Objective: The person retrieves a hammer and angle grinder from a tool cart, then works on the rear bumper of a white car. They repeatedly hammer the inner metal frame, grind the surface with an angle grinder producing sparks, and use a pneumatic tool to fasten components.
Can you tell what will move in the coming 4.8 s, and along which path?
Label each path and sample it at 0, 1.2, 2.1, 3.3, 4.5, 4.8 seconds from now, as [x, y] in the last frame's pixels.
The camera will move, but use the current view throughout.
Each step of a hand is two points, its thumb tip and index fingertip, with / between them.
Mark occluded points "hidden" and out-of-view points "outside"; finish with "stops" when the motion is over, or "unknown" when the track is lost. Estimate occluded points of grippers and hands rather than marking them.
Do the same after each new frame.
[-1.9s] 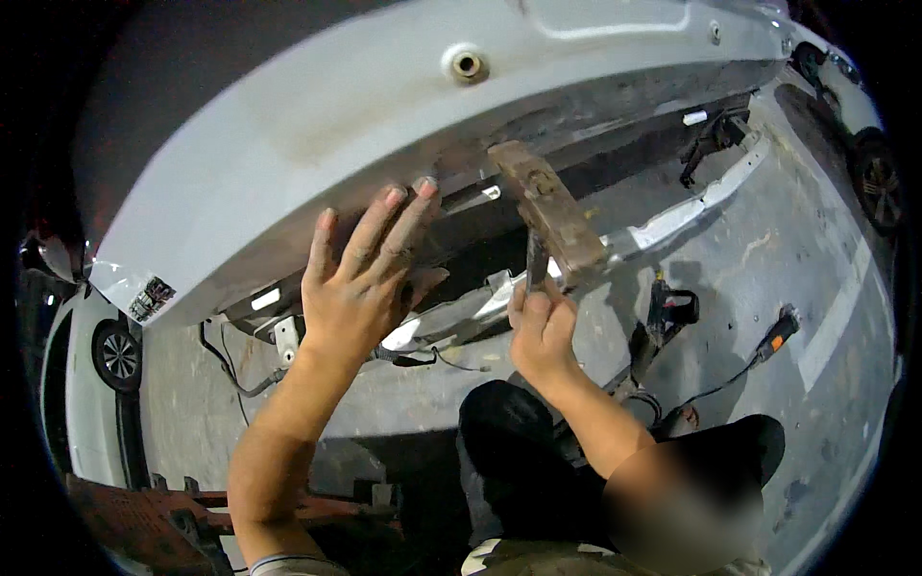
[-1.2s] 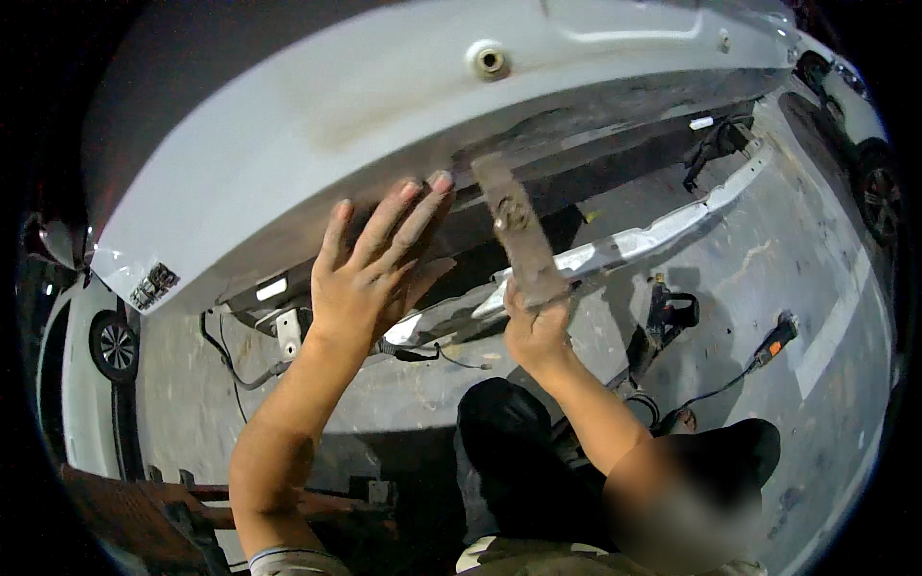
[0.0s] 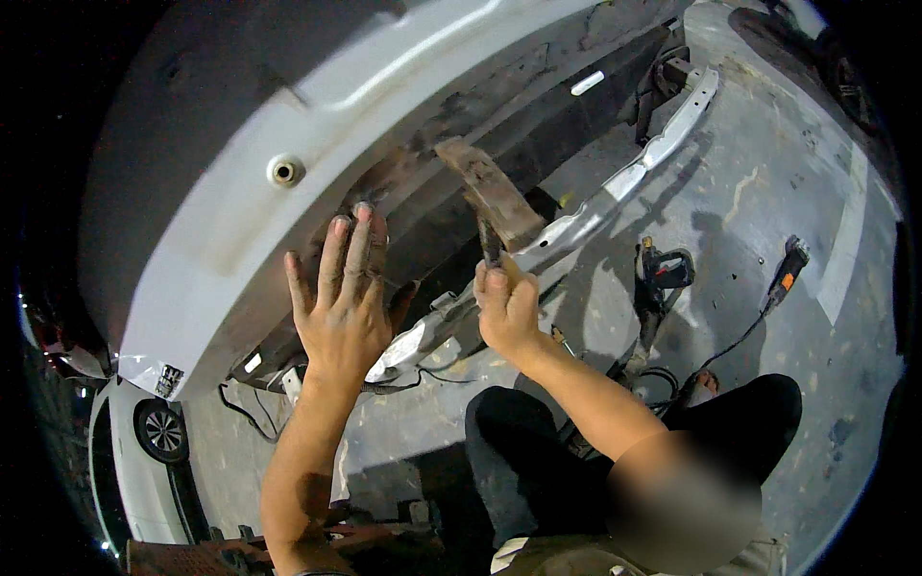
rusty hammer: [487, 228] [538, 176] [537, 186] [436, 277] [693, 152] [687, 144]
left hand: [405, 281]/[380, 227] [444, 214]/[445, 146] [418, 240]/[409, 171] [320, 317]/[289, 287] [645, 158]/[636, 100] [530, 82]/[554, 21]
right hand: [488, 274]/[481, 291] [531, 229]/[515, 253] [534, 243]/[512, 279] [450, 317]/[450, 320] [706, 184]/[685, 216] [696, 176]/[682, 199]

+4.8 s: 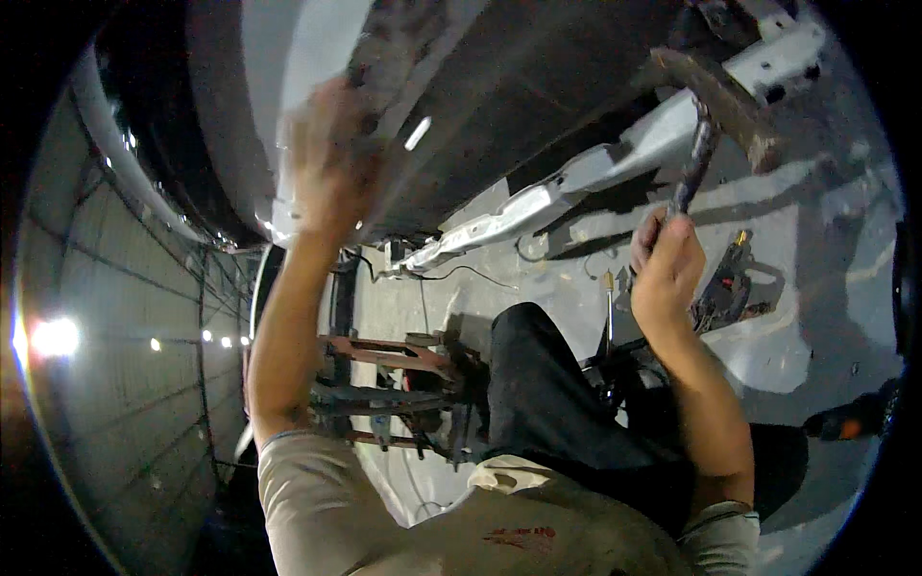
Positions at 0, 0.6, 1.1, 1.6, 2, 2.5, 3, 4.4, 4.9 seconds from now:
rusty hammer: [700, 151] [563, 259] [626, 212] [736, 185] [651, 114] [545, 85] [556, 80] [510, 157] [492, 132]
left hand: [379, 145]/[359, 94] [273, 231]/[301, 216] [306, 202]/[331, 221] [565, 65]/outside [484, 121]/[445, 57] [373, 222]/[329, 202] [389, 218]/[324, 206] [395, 217]/[324, 205] [396, 216]/[325, 205]
right hand: [673, 213]/[639, 235] [573, 285]/[581, 279] [616, 258]/[613, 281] [695, 221]/[665, 236] [630, 196]/[624, 209] [526, 155]/[534, 176] [527, 159]/[530, 183] [478, 201]/[496, 209] [480, 196]/[495, 209]

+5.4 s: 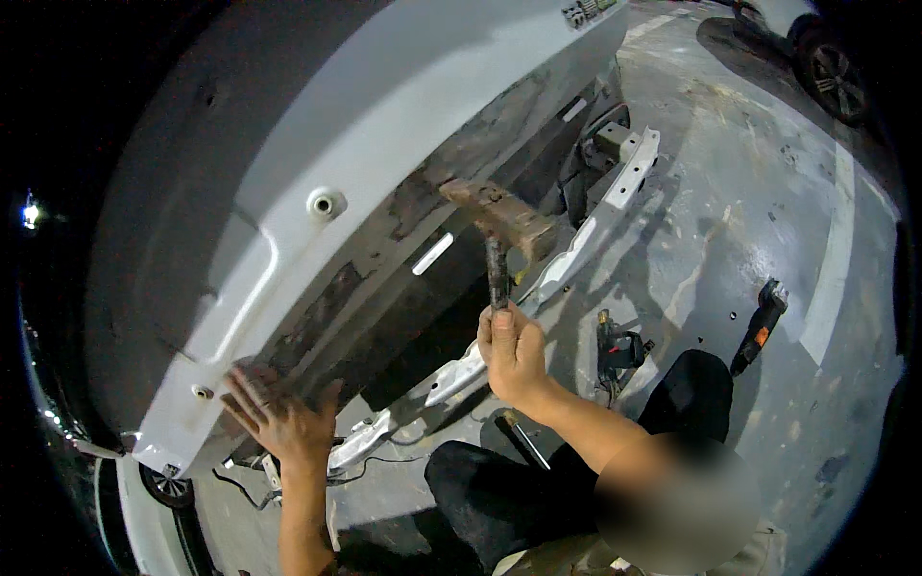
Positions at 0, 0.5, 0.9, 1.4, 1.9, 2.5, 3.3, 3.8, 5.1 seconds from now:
rusty hammer: [496, 252] [500, 261] [548, 225] [503, 223] [502, 199] [546, 166] [537, 207] [536, 246] [444, 351]
left hand: [337, 377]/[267, 348] [409, 289]/[395, 206] [485, 247]/[496, 153] [412, 306]/[404, 224] [409, 303]/[407, 221] [473, 173]/[481, 70] [351, 363]/[320, 322] [373, 360]/[339, 332] [317, 409]/[279, 395]
right hand: [491, 311]/[485, 335] [480, 313]/[474, 335] [529, 288]/[505, 321] [505, 289]/[495, 315] [502, 266]/[493, 294] [542, 229]/[523, 265] [533, 269]/[515, 309] [523, 308]/[505, 338] [430, 397]/[445, 400]

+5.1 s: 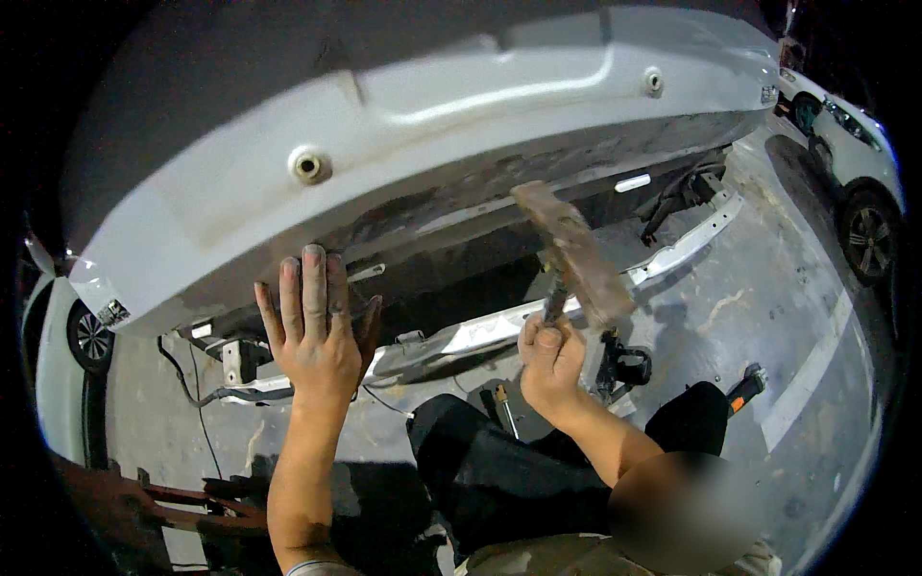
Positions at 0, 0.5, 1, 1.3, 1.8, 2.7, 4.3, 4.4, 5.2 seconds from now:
rusty hammer: [562, 281] [507, 281] [537, 397] [522, 399] [539, 385] [568, 458] hidden hidden hidden
left hand: [365, 295]/[332, 255] [372, 291]/[325, 256] [557, 207]/[536, 101] [704, 137]/[718, 50] [609, 234]/[621, 149] [473, 461]/[473, 446] [685, 127]/[706, 61] [679, 122]/[700, 64] [468, 504]/[463, 497]
right hand: [535, 322]/[526, 335] [515, 340]/[514, 344] [559, 427]/[574, 431] [544, 423]/[563, 430] [550, 419]/[555, 420] [581, 458]/[584, 453] [532, 443]/[534, 438] [531, 450]/[534, 443] [628, 366]/[630, 356]

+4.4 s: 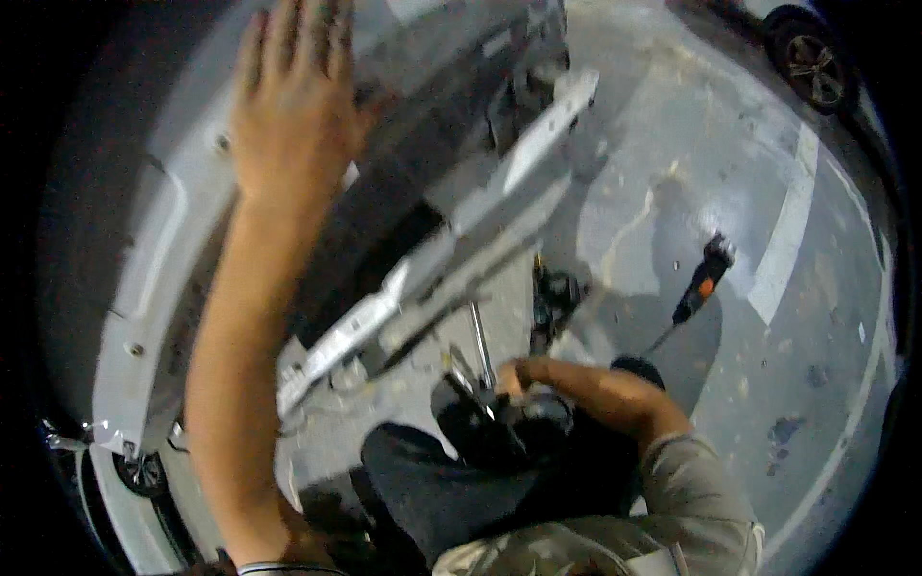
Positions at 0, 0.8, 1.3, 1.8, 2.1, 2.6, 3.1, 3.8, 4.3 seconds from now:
black spot welding gun with brass tip: [552, 297] [552, 286] [563, 285] [727, 377] [722, 358] [660, 359] [577, 458] [278, 465] [229, 452]
chrome slide hammer dent puller: [473, 395] [473, 395] [469, 385] [519, 442] stops
brass ground clamp with thick cable: hidden hidden hidden [573, 293] [571, 303] [303, 310] [271, 284] [286, 248] [315, 236]
left hand: [380, 77]/[345, 5] [454, 475]/[452, 469] [483, 382]/[478, 388] [563, 332]/[555, 322] [553, 364]/[540, 338] [372, 335]/[354, 320] [338, 296]/[357, 281] [331, 267]/[380, 268] [362, 260]/[388, 253]
right hand: [504, 403]/[506, 394] [572, 286]/[572, 275] [597, 300]/[587, 281] [662, 367]/[672, 351] [639, 367]/[648, 350] [595, 364]/[607, 344] [517, 394]/[525, 367] [374, 456]/[372, 438] [341, 446]/[317, 400]

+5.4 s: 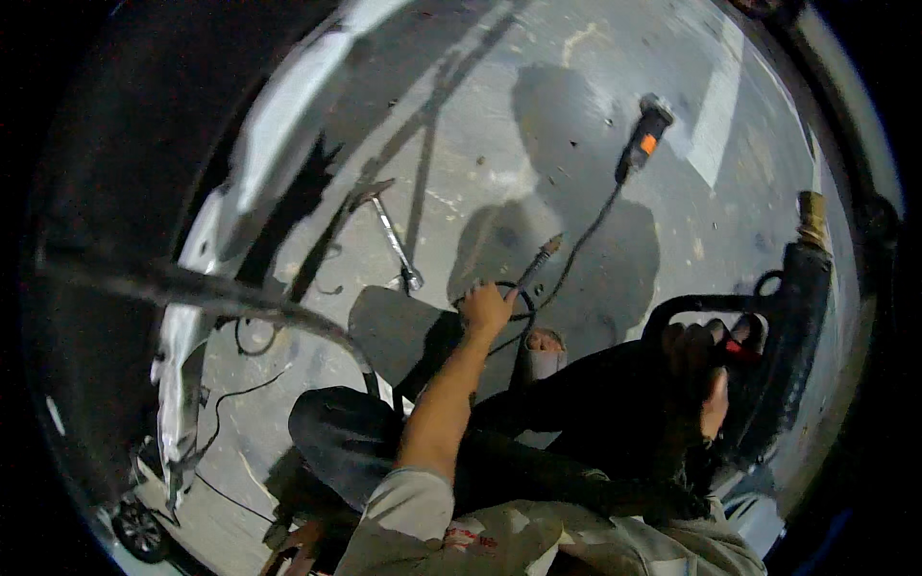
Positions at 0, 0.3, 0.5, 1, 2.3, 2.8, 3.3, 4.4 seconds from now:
black spot welding gun with brass tip: [771, 360] [771, 410] [728, 479] [673, 466] [608, 525] [600, 516] [598, 507] [593, 524]
chrome slide hammer dent puller: [507, 295] [506, 303] [507, 282] [380, 551] [322, 562] [283, 537] [288, 555] outside
left hand: [504, 289]/[486, 286] [519, 298]/[504, 317] [546, 272]/[556, 315] [233, 559]/outside outside [200, 560]/outside [191, 563]/outside [226, 568]/outside
right hand: [691, 374]/[684, 351] [693, 423]/[686, 398] [664, 476]/[657, 447] [638, 497]/[642, 442] [581, 511]/[574, 499] [554, 505]/[549, 492] [563, 504]/[557, 489] [554, 523]/[545, 512]

